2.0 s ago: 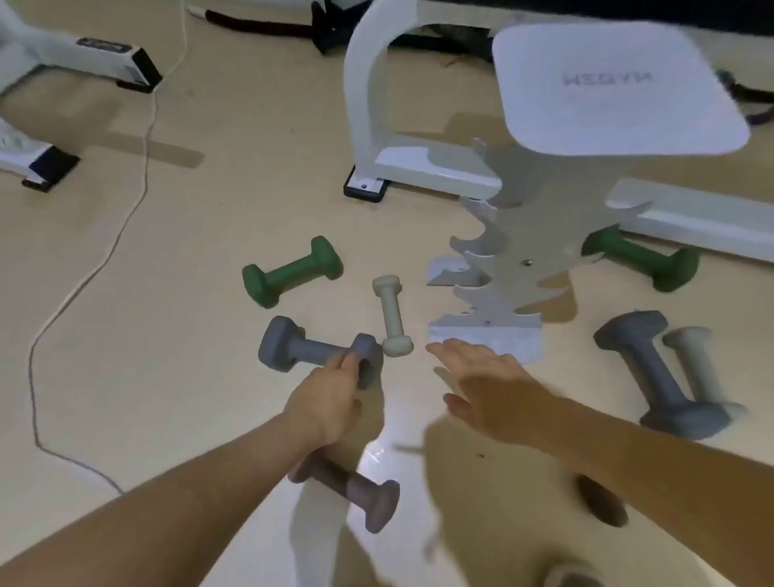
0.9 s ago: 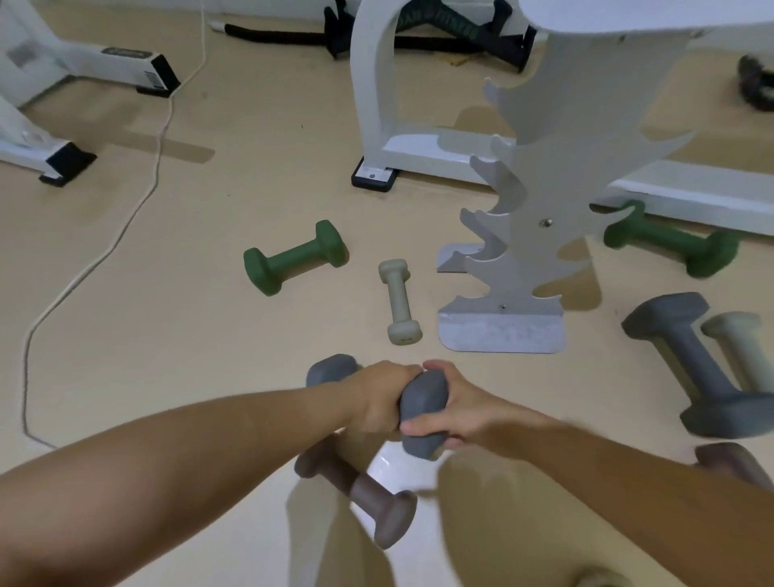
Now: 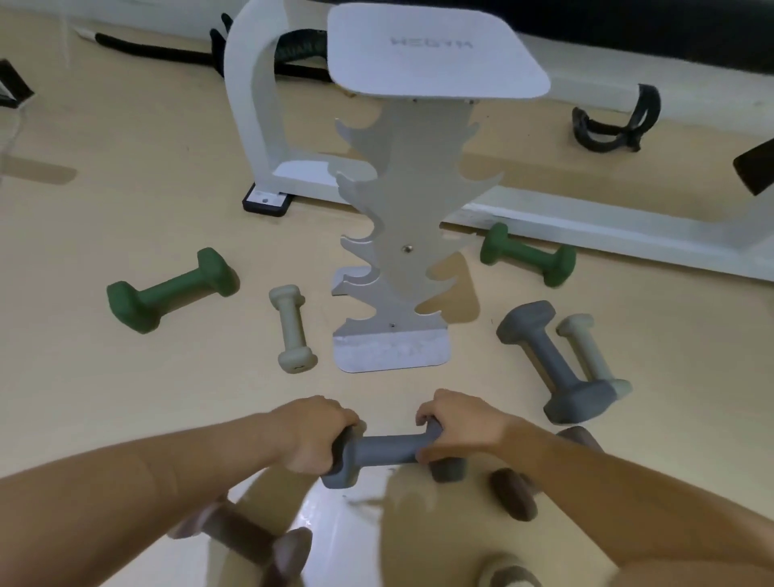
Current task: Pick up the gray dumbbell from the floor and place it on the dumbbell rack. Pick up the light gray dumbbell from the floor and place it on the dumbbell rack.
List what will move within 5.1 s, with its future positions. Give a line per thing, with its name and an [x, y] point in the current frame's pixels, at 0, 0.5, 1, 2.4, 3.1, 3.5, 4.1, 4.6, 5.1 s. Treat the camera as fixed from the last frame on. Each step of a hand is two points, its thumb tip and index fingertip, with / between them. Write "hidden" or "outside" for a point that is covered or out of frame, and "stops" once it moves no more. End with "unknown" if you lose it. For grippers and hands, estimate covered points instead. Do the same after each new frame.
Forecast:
light gray dumbbell: [591, 356] [596, 344] [592, 354] [588, 181] [494, 154] [500, 153] [489, 151] [487, 162] [487, 162]
left hand: [329, 457]/[349, 445] [456, 360]/[460, 365] [599, 434]/[612, 377] [563, 262]/[597, 197] [485, 196]/[495, 164] [481, 189]/[467, 157] [368, 212]/[360, 180] [320, 240]/[346, 173] [303, 358]/[309, 333]
right hand: [417, 451]/[421, 425] [563, 354]/[569, 358] [577, 346]/[582, 355] [547, 171]/[518, 195] [479, 120]/[463, 115] [492, 141]/[464, 116] [465, 189]/[477, 105] [442, 265]/[471, 265] [302, 346]/[297, 348]

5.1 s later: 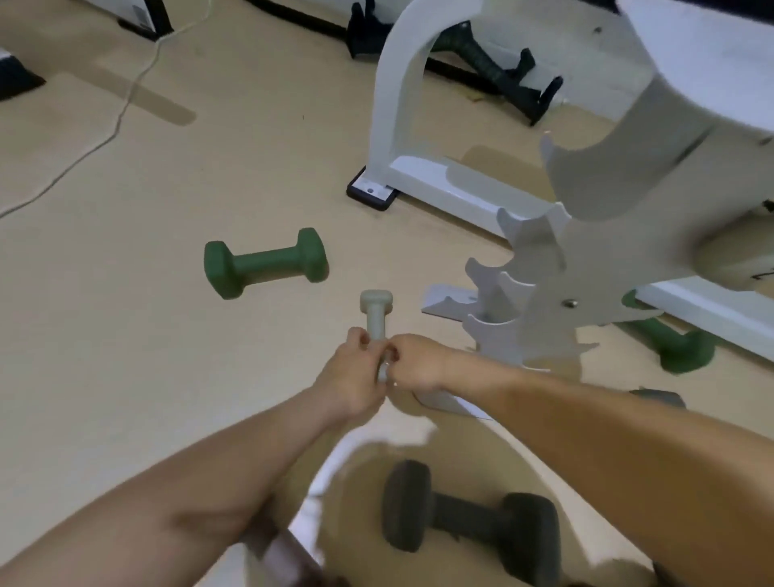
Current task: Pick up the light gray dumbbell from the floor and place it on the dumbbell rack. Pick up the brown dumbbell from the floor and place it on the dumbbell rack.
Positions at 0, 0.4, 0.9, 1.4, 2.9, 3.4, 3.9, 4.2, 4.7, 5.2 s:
light gray dumbbell: [738, 252] [738, 252] [738, 252] [738, 252] [738, 252] [738, 252] [732, 229] [725, 233] [701, 237] [701, 237]
light gray dumbbell: [377, 332] [363, 394] [352, 400] [321, 405] [580, 203] [584, 204] [570, 203] [572, 201] [575, 190] [575, 190]
left hand: [384, 382]/[393, 354] [373, 435]/[375, 409] [372, 393]/[343, 391] [340, 419]/[329, 420] [622, 152]/[600, 164] [607, 272]/[618, 177] [569, 245]/[593, 166] [579, 244]/[593, 161] [469, 318]/[430, 319] [238, 491]/[272, 464]
right hand: [392, 371]/[384, 371] [380, 387]/[380, 401] [359, 397]/[346, 399] [337, 449]/[329, 429] [593, 232]/[590, 249] [673, 238]/[629, 286] [756, 205]/[749, 188] outside/[757, 192] [616, 310]/[648, 301] [325, 549]/[322, 497]

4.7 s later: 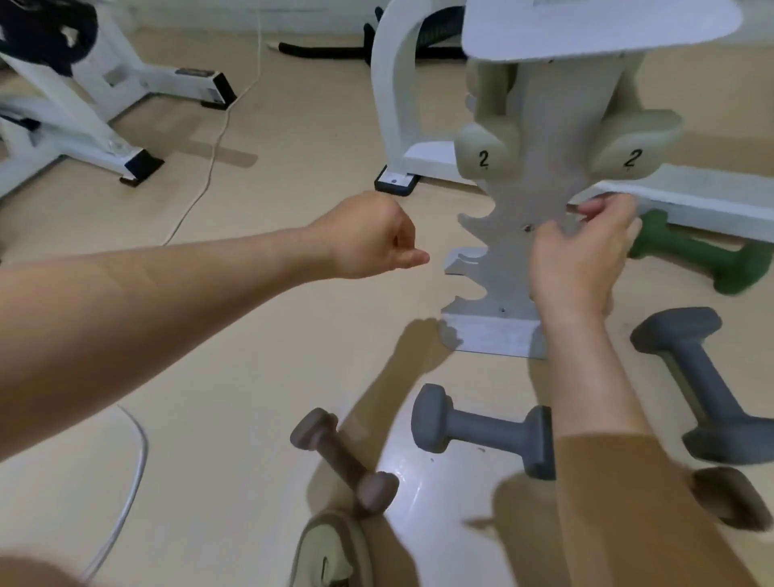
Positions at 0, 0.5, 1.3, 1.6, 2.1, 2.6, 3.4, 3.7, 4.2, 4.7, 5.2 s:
dark gray dumbbell: [486, 431] [486, 431] [469, 425] [433, 406] [434, 395] [432, 405] stops
brown dumbbell: [343, 461] [343, 461] [291, 397] [300, 406] [356, 404] [367, 406] [355, 342] [354, 312] [510, 302] [717, 295] [738, 160]
left hand: [424, 253]/[399, 260] [295, 407]/[319, 392] [276, 379]/[288, 377] [275, 395]/[296, 384] [345, 391]/[336, 393] [373, 353]/[343, 399] [344, 292]/[365, 326] [374, 272]/[361, 293] [524, 275]/[481, 283] [657, 320]/[641, 298] [683, 222]/[635, 238]
right hand: [552, 226]/[579, 211] [359, 448]/[361, 419] [405, 441]/[413, 367] [379, 371]/[419, 333] [426, 358]/[432, 344] [364, 426]/[371, 417] [339, 335]/[337, 328] [343, 329]/[351, 344] [550, 258]/[481, 313] [732, 316]/[615, 294] [699, 188]/[670, 158]

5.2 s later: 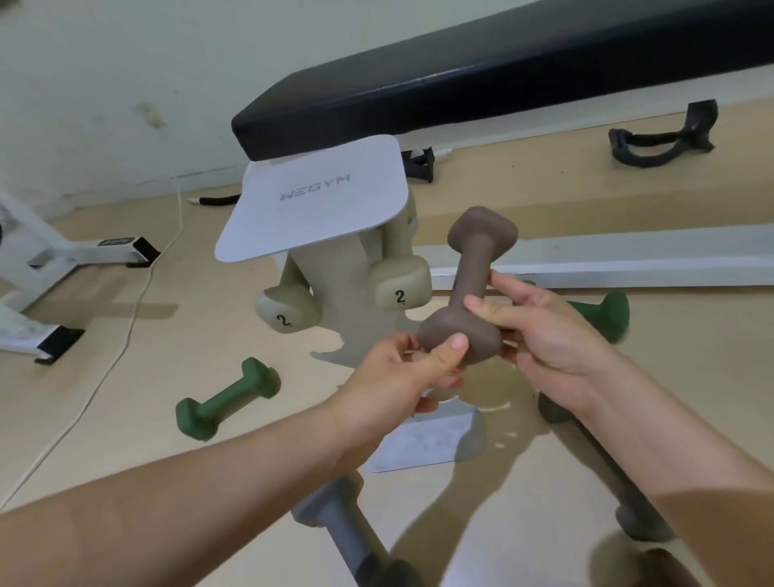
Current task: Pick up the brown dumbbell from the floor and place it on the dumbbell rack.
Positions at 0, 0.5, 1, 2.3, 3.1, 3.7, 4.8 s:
brown dumbbell: [470, 284] [428, 308] [419, 323] stops
brown dumbbell: [659, 569] [659, 569] [659, 569] outside [533, 494] [491, 497] [212, 408]
left hand: [462, 337]/[452, 346] [425, 326]/[437, 359] [395, 313]/[420, 359] [458, 495]/[486, 520] [493, 456]/[512, 469] [493, 433]/[473, 460] [273, 373]/[308, 398]
right hand: [465, 304]/[460, 270] [419, 297]/[416, 287] [415, 357]/[408, 320] outside [511, 463]/[510, 462] [503, 434]/[465, 510] [242, 421]/[254, 415]

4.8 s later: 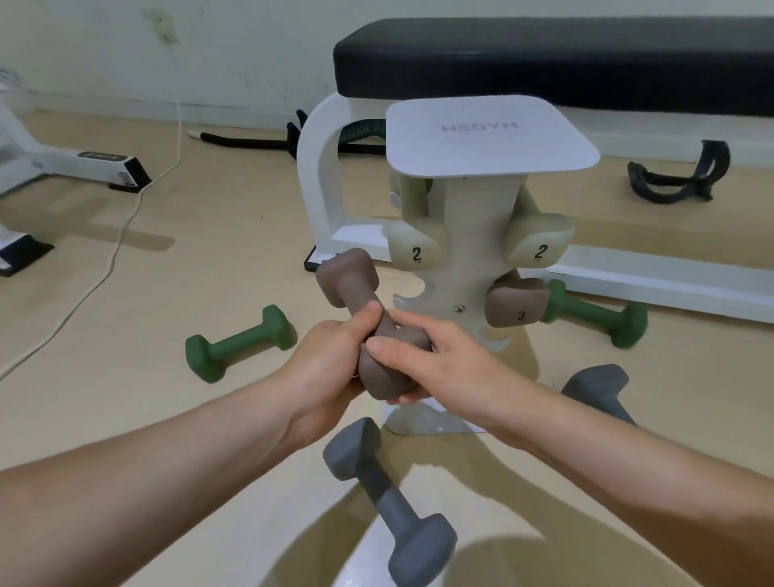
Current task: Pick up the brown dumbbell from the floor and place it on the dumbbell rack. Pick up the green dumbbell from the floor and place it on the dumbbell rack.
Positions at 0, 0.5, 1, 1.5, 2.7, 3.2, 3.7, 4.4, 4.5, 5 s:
dark gray dumbbell: [387, 499] [387, 499] [387, 499] [387, 499] [387, 499] [387, 499] [385, 493] [428, 502] stops
brown dumbbell: [369, 321] [393, 281] [413, 296] [414, 299] [410, 300] [406, 281] stops
left hand: [381, 307]/[405, 340] [394, 255]/[403, 272] [410, 271]/[426, 287] [426, 283]/[405, 315] [426, 302]/[412, 310] [294, 430]/[327, 416] [317, 460]/[368, 419] [242, 429]/[269, 410] [201, 404]/[229, 375] [231, 362]/[238, 358]
right hand: [367, 345]/[363, 345] [412, 333]/[405, 318] [438, 315]/[430, 312] [442, 289]/[416, 306] [501, 323]/[529, 338] [395, 450]/[415, 458] [413, 576]/[400, 545] [322, 424]/[282, 402] [290, 401]/[261, 372] [269, 364]/[253, 329]

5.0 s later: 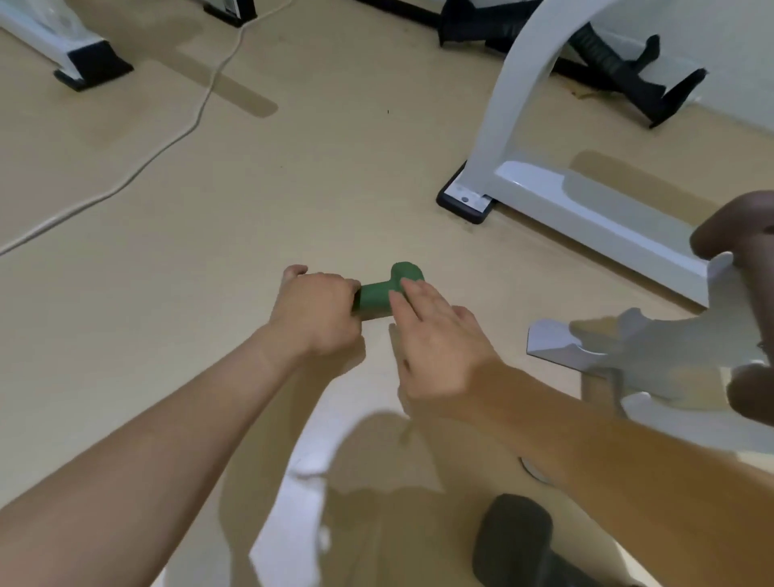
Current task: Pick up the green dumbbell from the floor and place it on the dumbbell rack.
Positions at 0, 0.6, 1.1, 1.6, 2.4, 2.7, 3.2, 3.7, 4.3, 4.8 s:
green dumbbell: [369, 298] [384, 413] [474, 451] outside outside outside outside outside outside outside
left hand: [346, 316]/[350, 308] [339, 482]/[319, 383] [483, 555]/[479, 382] outside outside outside outside outside outside outside
right hand: [407, 344]/[392, 283] [378, 421]/[355, 420] [429, 486]/[413, 451] outside outside outside outside outside outside outside

